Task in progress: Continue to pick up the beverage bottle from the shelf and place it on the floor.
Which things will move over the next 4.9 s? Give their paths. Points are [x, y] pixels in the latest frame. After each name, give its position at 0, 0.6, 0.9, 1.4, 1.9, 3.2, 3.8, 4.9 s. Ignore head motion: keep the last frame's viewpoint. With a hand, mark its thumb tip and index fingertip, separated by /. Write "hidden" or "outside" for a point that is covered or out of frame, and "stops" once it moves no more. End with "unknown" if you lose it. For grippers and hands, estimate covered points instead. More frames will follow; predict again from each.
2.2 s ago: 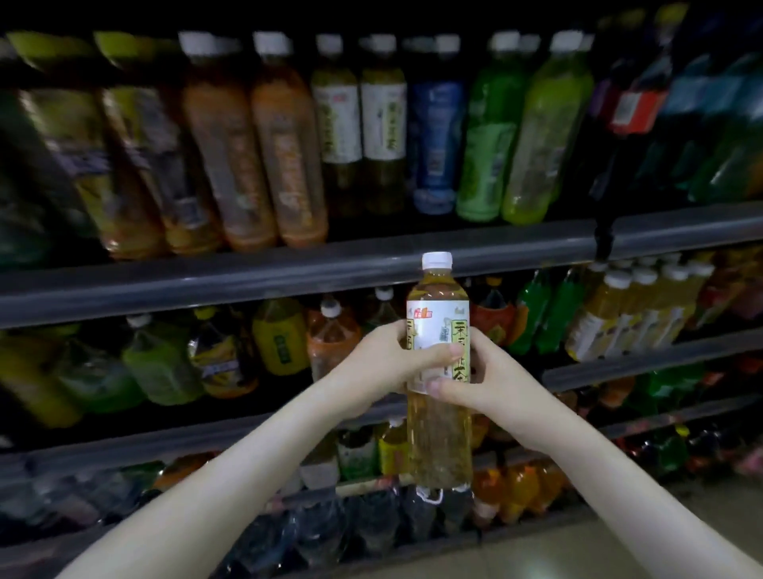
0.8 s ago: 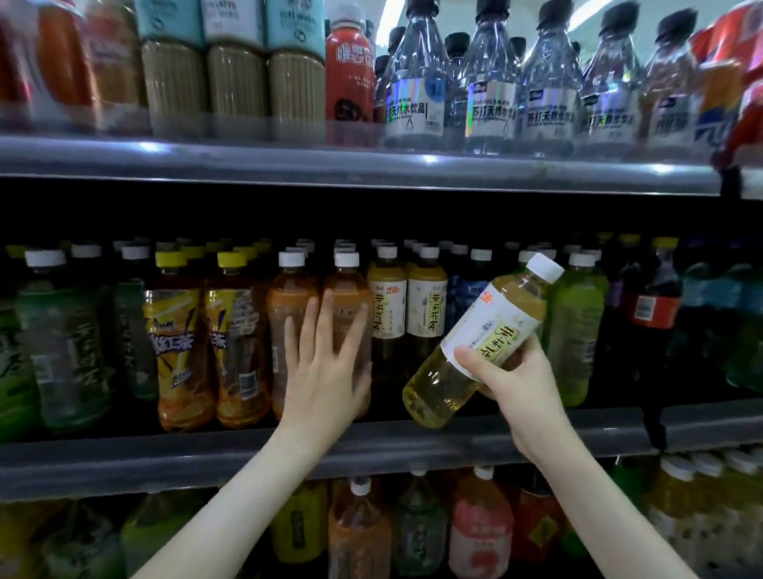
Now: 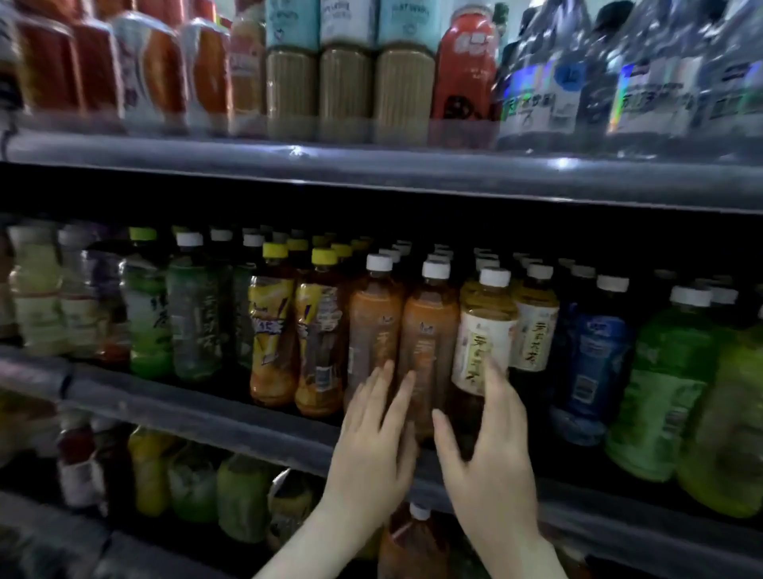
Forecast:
left hand: [413, 425]/[414, 371] outside outside outside outside outside outside outside
right hand: [438, 404]/[479, 352] outside outside outside outside outside unknown

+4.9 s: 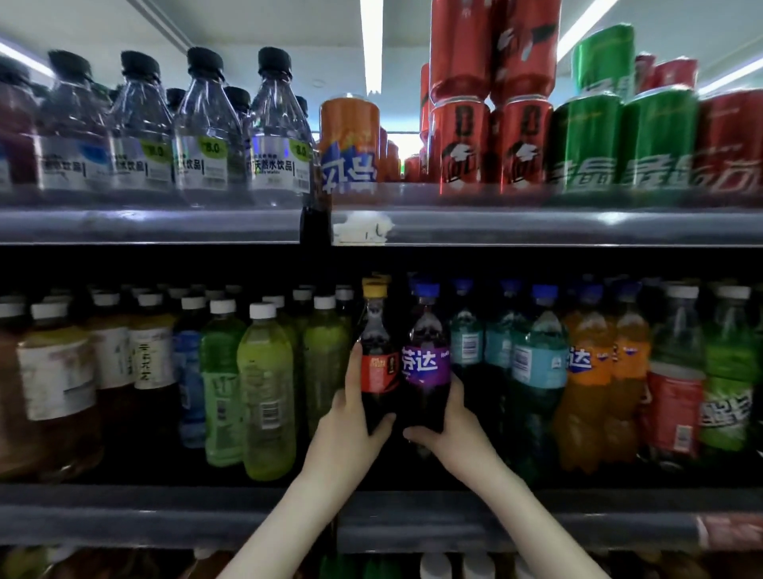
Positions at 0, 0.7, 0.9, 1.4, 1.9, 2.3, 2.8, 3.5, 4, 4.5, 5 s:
purple grape Fanta bottle: [424, 372] [449, 376] [453, 377] [420, 373] stops
left hand: [399, 411]/[355, 343] [400, 426]/[348, 346] [401, 420]/[355, 349] [387, 428]/[356, 367] outside unknown
right hand: [401, 427]/[436, 360] [426, 429]/[455, 395] [428, 429]/[469, 374] [397, 443]/[437, 374] outside outside outside outside outside outside outside

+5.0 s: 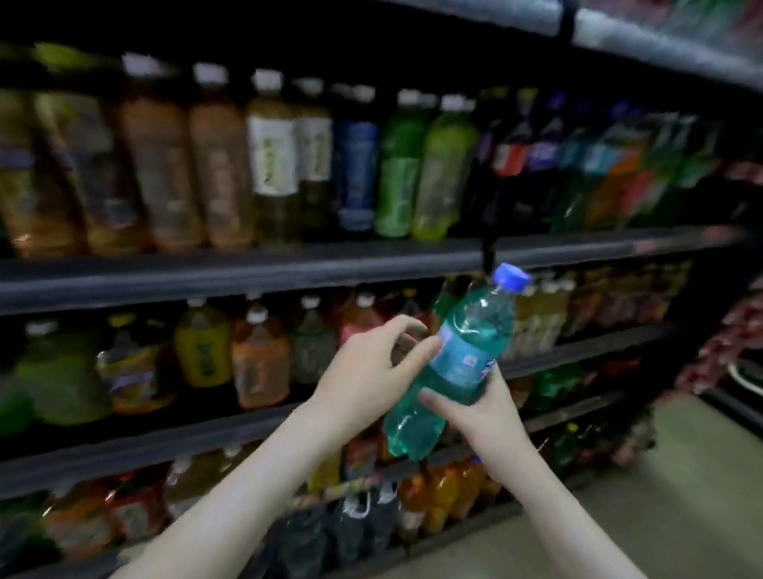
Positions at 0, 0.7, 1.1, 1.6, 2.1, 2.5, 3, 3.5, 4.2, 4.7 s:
teal Fanta bottle with blue cap: [457, 364] [592, 179] [548, 175] [542, 174] stops
left hand: [442, 346]/[430, 336] [533, 198]/[501, 152] [535, 195]/[515, 146] [518, 225]/[497, 196] [284, 501]/[246, 477] outside outside outside outside outside
right hand: [414, 399]/[442, 352] [560, 193]/[600, 165] [538, 194]/[569, 165] [527, 228]/[550, 188] [285, 482]/[258, 460] outside outside outside outside outside

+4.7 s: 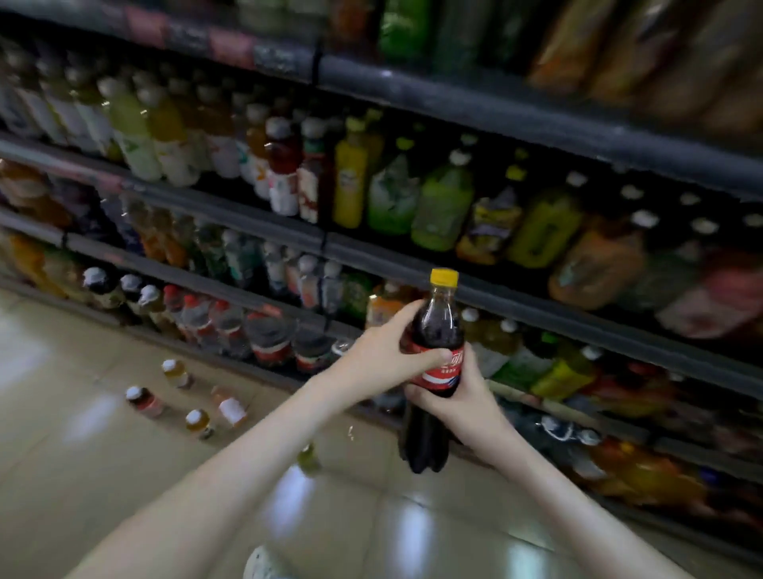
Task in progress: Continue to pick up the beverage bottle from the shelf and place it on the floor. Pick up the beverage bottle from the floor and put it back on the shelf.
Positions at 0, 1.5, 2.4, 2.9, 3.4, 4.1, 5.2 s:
Coca-Cola bottle with yellow cap: [433, 372] outside outside outside outside hidden hidden
left hand: [452, 350]/[436, 297] outside outside outside outside outside [106, 418]/[101, 396]

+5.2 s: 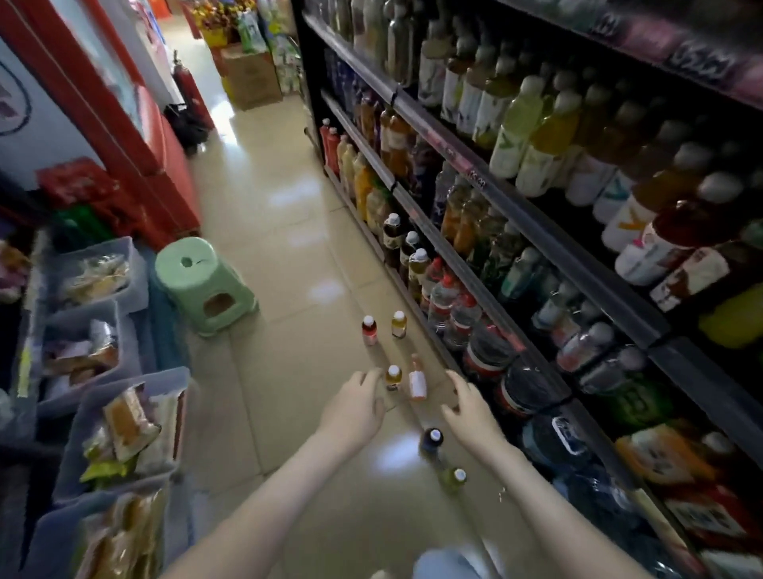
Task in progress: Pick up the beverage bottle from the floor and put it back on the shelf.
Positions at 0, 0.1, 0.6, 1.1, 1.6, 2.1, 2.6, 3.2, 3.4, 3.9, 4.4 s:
peach-pink vitamin water bottle: [417, 377] [417, 377] [417, 377] [416, 374] [400, 250] [420, 143] [522, 152] [569, 156] [573, 163] stops
left hand: [379, 391]/[383, 366] [380, 353]/[385, 336] [373, 336]/[375, 327] [367, 355]/[375, 349] [380, 267]/[395, 252] [392, 171]/[426, 140] [491, 163]/[526, 131] [510, 138]/[541, 102] [509, 142]/[540, 104] [464, 251]/[485, 238] [402, 386]/[414, 387]
right hand: [443, 390]/[445, 367] [439, 363]/[446, 340] [411, 347]/[418, 334] [406, 379]/[427, 365] [381, 256]/[410, 243] [416, 117]/[444, 128] [496, 145]/[550, 126] [549, 142]/[595, 142] [554, 147]/[605, 151] [483, 326]/[510, 323] [422, 433]/[443, 431]

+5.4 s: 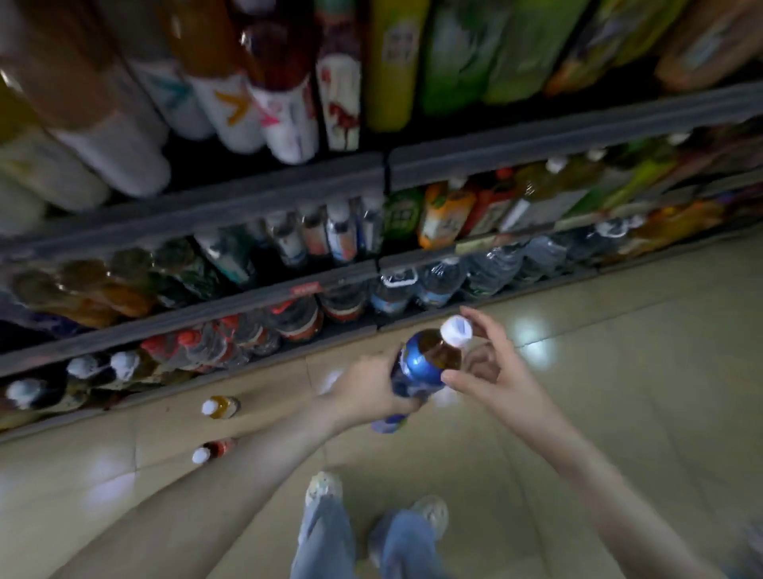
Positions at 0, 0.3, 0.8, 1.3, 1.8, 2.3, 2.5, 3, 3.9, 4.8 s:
blue-label tea bottle with white cap: [417, 371] [656, 292] outside outside outside outside hidden hidden hidden hidden
lime-green drink bottle with white cap: [400, 384] [400, 384] [400, 384] [400, 384] [400, 384] [400, 384] [400, 384] [400, 384] [415, 392] [117, 317]
left hand: [425, 397]/[414, 370] [674, 337]/[649, 270] outside outside outside outside [693, 178]/[656, 146] [442, 437]/[415, 425] [428, 407]/[399, 404] [143, 363]/[11, 329]
right hand: [440, 380]/[454, 320] [638, 350]/[643, 295] outside outside outside outside [717, 126]/[698, 97] [457, 373]/[440, 362] [409, 403]/[406, 389] [39, 450]/outside

